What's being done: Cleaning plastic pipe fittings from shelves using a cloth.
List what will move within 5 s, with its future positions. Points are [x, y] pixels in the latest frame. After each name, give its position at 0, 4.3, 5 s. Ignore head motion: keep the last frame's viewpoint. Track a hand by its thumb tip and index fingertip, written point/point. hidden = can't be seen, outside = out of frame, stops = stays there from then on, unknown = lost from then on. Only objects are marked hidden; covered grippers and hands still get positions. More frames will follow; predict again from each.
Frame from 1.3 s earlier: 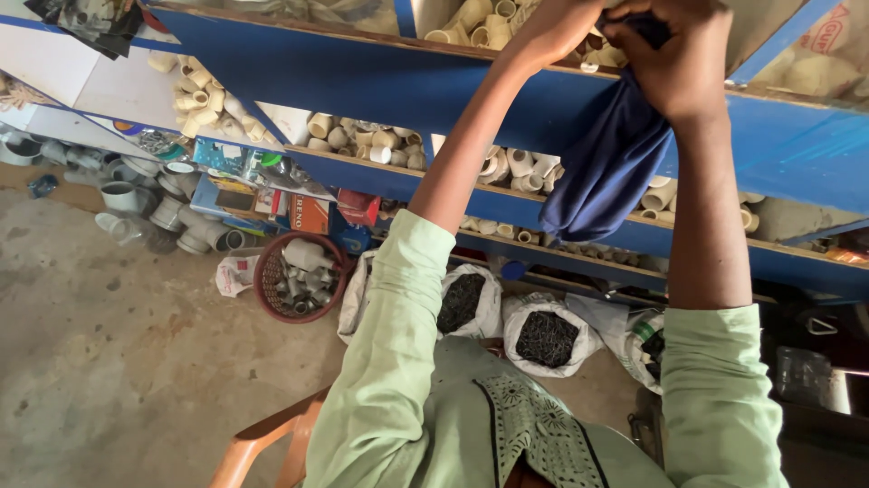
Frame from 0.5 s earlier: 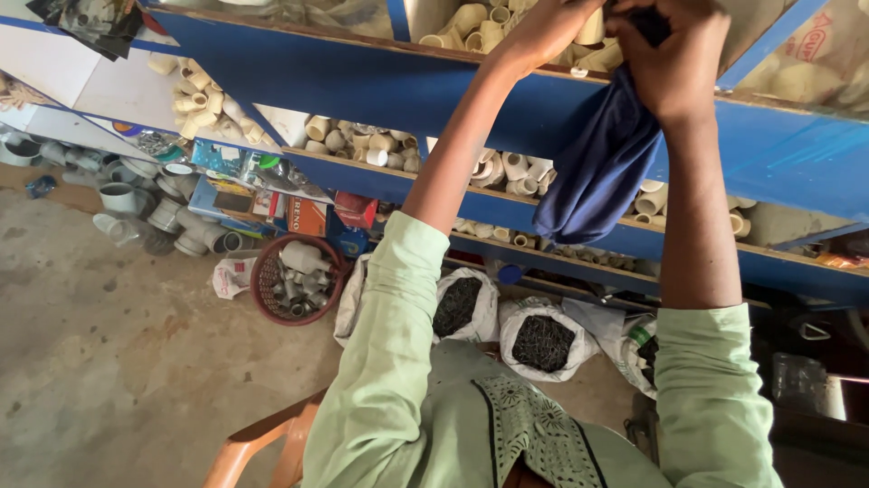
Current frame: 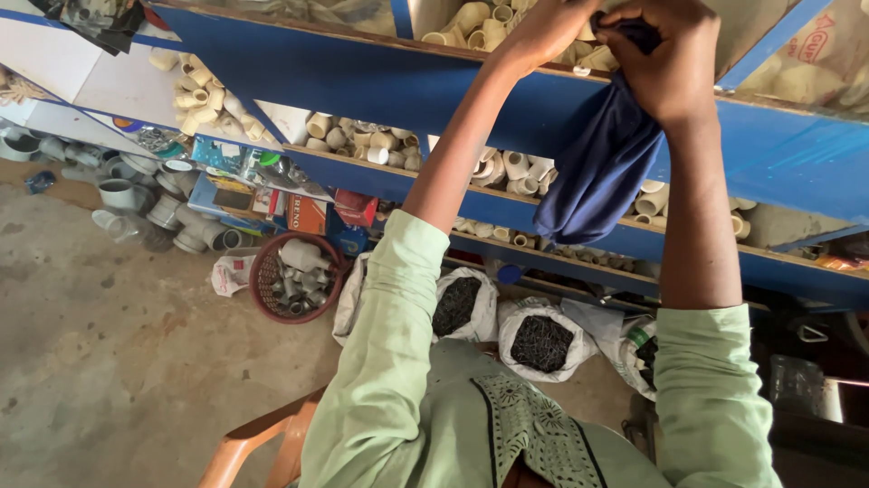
left hand: outside/[581, 17] [431, 286]/[448, 287] [511, 175]/[524, 153]
right hand: [624, 28]/[617, 17] [653, 29]/[664, 10] [630, 22]/[644, 10]

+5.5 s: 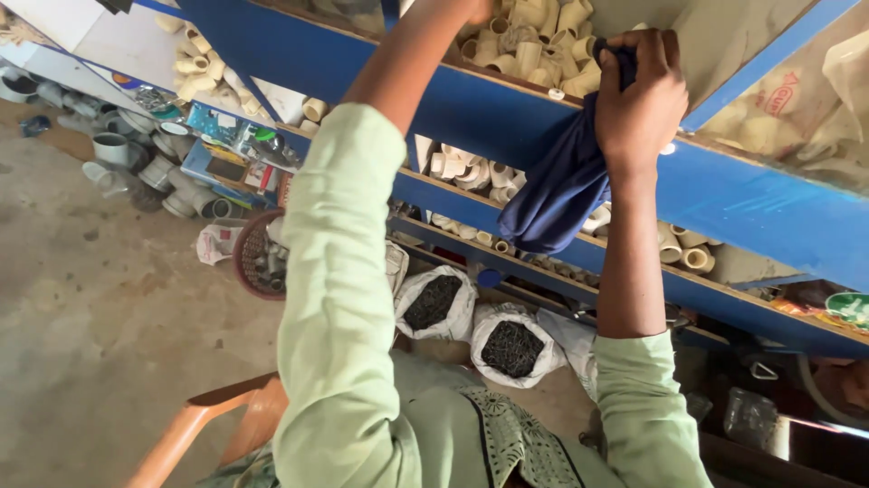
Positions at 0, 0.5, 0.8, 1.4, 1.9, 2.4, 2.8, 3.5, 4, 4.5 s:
navy blue cloth: [565, 172] [556, 160] [559, 154] [504, 150] [499, 148] [500, 142] [501, 144] [492, 142] stops
cream plastic elbow fitting: hidden hidden [516, 10] outside [506, 2] [503, 4] outside [489, 25] [498, 6] [495, 27]
right hand: [609, 57]/[620, 46] [605, 47]/[616, 33] [607, 31]/[615, 17] outside/[563, 6] [518, 2]/outside outside outside [497, 13]/outside [494, 22]/[492, 11] [505, 24]/[501, 9]

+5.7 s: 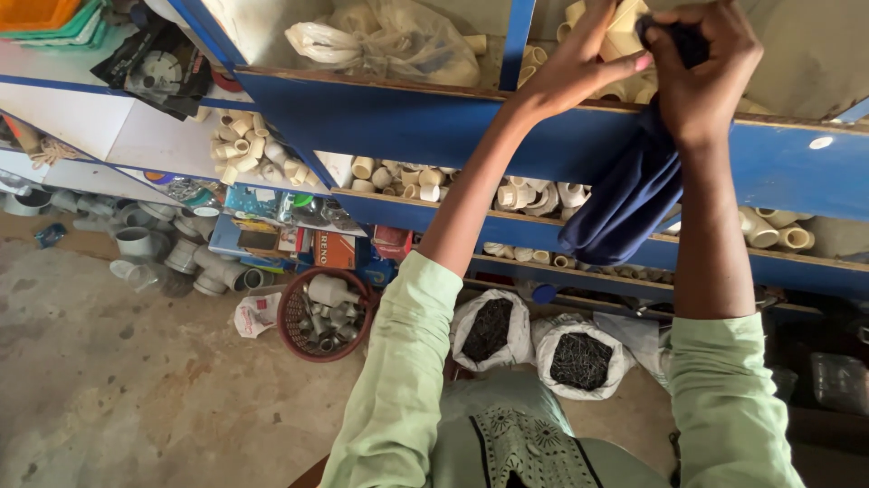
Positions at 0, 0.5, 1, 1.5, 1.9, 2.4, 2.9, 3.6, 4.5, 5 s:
cream plastic elbow fitting: [623, 30] [625, 42] [624, 39] [619, 42] [620, 43] [622, 43] [628, 45] [625, 35] [628, 49] [620, 53]
left hand: [650, 63]/outside [646, 84]/outside [650, 84]/outside [647, 85]/[638, 4] [645, 78]/[636, 10] [647, 75]/[636, 14] [646, 81]/[633, 13] [630, 75]/[630, 10] [637, 85]/[637, 11] [634, 85]/[627, 18]
right hand: [661, 44]/[665, 29] [665, 46]/[672, 29] [676, 41]/[686, 31] [668, 43]/[677, 35] [666, 43]/[675, 35] [668, 46]/[675, 35] [668, 43]/[676, 30] [650, 65]/[643, 50] [656, 51]/[651, 43] [652, 54]/[645, 52]

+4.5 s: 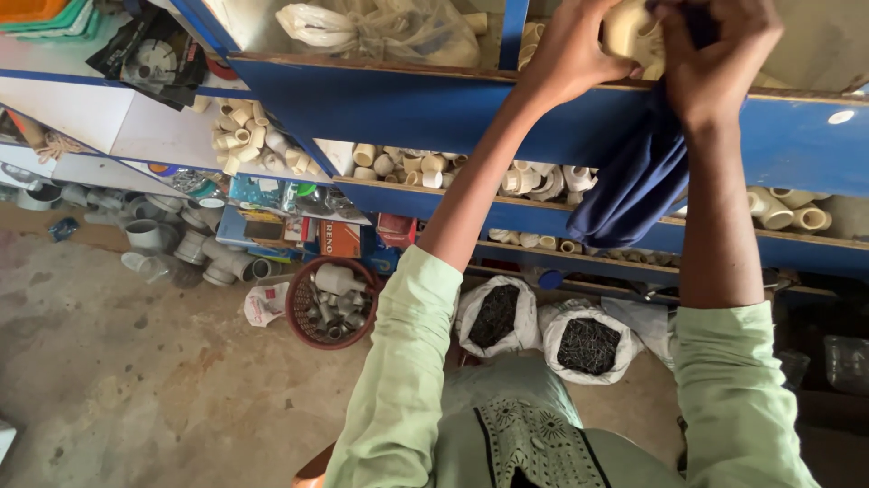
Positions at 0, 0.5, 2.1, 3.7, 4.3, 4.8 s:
cream plastic elbow fitting: [630, 28] [622, 33] [633, 23] [629, 31] [624, 35] [643, 46]
left hand: [640, 66]/outside [636, 67]/outside [654, 52]/outside [647, 66]/outside [641, 70]/outside [656, 92]/[657, 3]
right hand: [659, 30]/[653, 22] [654, 34]/[647, 31] [670, 16]/[668, 14] [668, 42]/[661, 29] [661, 45]/[654, 28] [673, 26]/[683, 19]

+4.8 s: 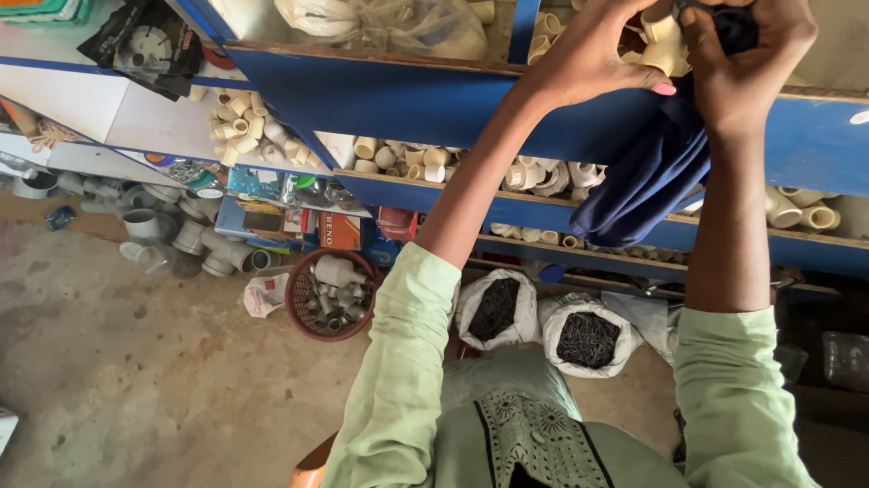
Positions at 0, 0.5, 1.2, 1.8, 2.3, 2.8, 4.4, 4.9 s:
cream plastic elbow fitting: [660, 38] [655, 32] [648, 24] [647, 20] [648, 20] [662, 19] [639, 12] [638, 14]
right hand: [693, 17]/[704, 9] [675, 44]/[670, 32] [696, 23]/[689, 23] [695, 24]/[694, 24] outside/[696, 8] [699, 4]/[706, 8] [700, 8]/[716, 4] [687, 10]/[690, 15]

